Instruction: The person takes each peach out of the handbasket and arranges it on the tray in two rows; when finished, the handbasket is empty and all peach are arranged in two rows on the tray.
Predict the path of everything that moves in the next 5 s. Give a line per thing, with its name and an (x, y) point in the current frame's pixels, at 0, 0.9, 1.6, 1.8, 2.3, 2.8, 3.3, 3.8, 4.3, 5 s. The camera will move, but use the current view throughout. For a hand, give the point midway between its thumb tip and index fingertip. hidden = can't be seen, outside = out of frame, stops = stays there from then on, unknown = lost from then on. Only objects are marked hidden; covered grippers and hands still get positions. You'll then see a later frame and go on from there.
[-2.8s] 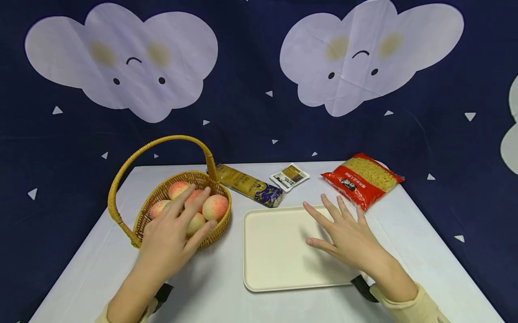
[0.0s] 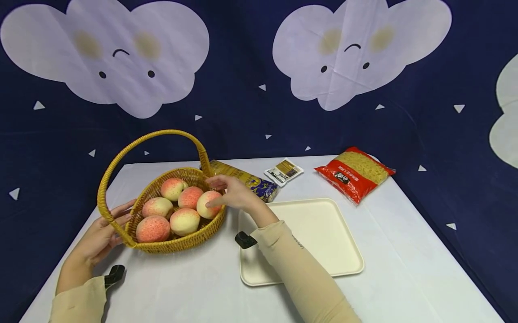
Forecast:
pink and yellow peach: (210, 205) (208, 205) (208, 202) (206, 201) (200, 191) (216, 183) (242, 186) (255, 201) (256, 212) (257, 218)
right hand: (206, 194) (205, 205) (204, 199) (202, 197) (201, 185) (217, 179) (244, 182) (257, 197) (257, 208) (258, 212)

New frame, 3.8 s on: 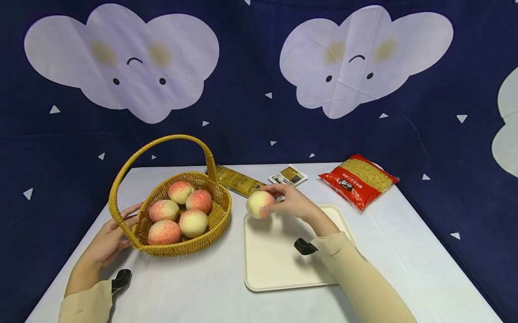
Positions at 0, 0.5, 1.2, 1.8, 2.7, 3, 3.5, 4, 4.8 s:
pink and yellow peach: (261, 205) (261, 216) (262, 222) stops
right hand: (262, 201) (262, 213) (263, 217) (262, 213) (263, 213) (263, 202) (242, 183) (209, 177) (189, 185)

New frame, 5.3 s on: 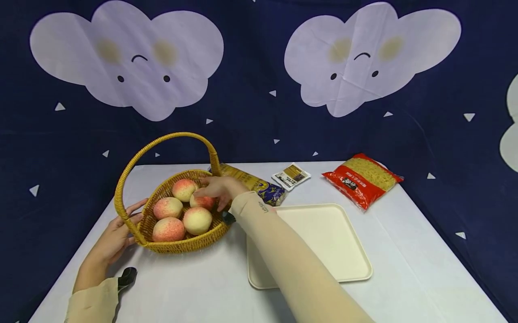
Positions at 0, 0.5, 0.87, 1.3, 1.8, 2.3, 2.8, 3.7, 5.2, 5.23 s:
pink and yellow peach: (202, 200) (202, 199) (202, 199) (201, 196) (204, 187) (206, 182) (223, 177) (281, 184) (303, 213) (303, 213)
right hand: (197, 187) (197, 192) (196, 192) (196, 188) (198, 180) (201, 175) (220, 171) (281, 179) (304, 208) (304, 209)

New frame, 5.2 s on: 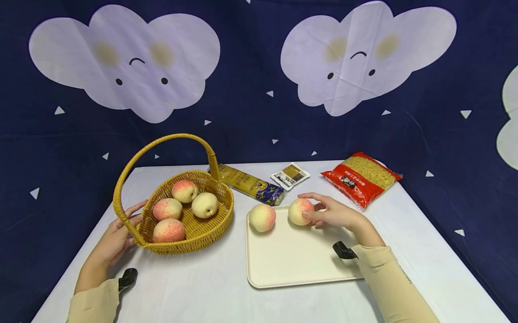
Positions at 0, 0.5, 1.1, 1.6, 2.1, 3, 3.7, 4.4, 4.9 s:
right hand: (302, 208) (303, 209) (305, 208) (304, 207) (301, 200) (242, 174) (202, 178) (193, 189) (194, 199)

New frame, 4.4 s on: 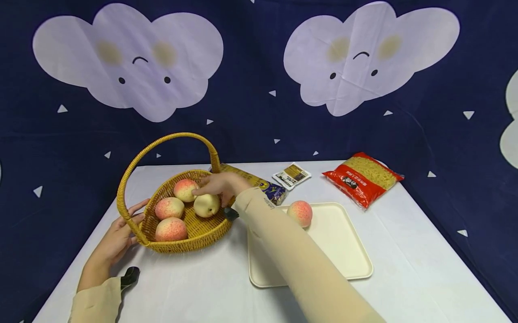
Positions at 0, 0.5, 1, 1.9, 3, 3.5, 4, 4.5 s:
pink and yellow peach: (206, 205) (205, 206) (205, 210) (203, 193) (263, 170) (307, 176) (331, 193) (337, 207)
right hand: (196, 188) (196, 198) (195, 207) (194, 190) (259, 168) (303, 174) (327, 190) (333, 205)

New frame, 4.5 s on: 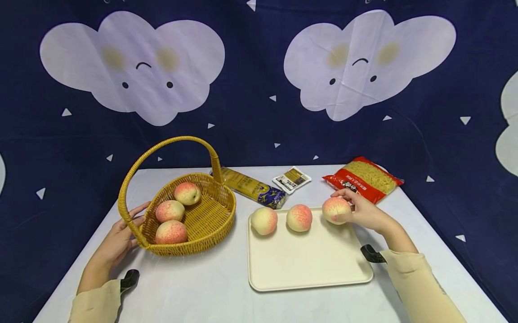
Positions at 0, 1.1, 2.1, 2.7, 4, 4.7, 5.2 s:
right hand: (333, 208) (330, 214) (329, 194) (280, 178) (186, 183) (181, 186) (184, 189)

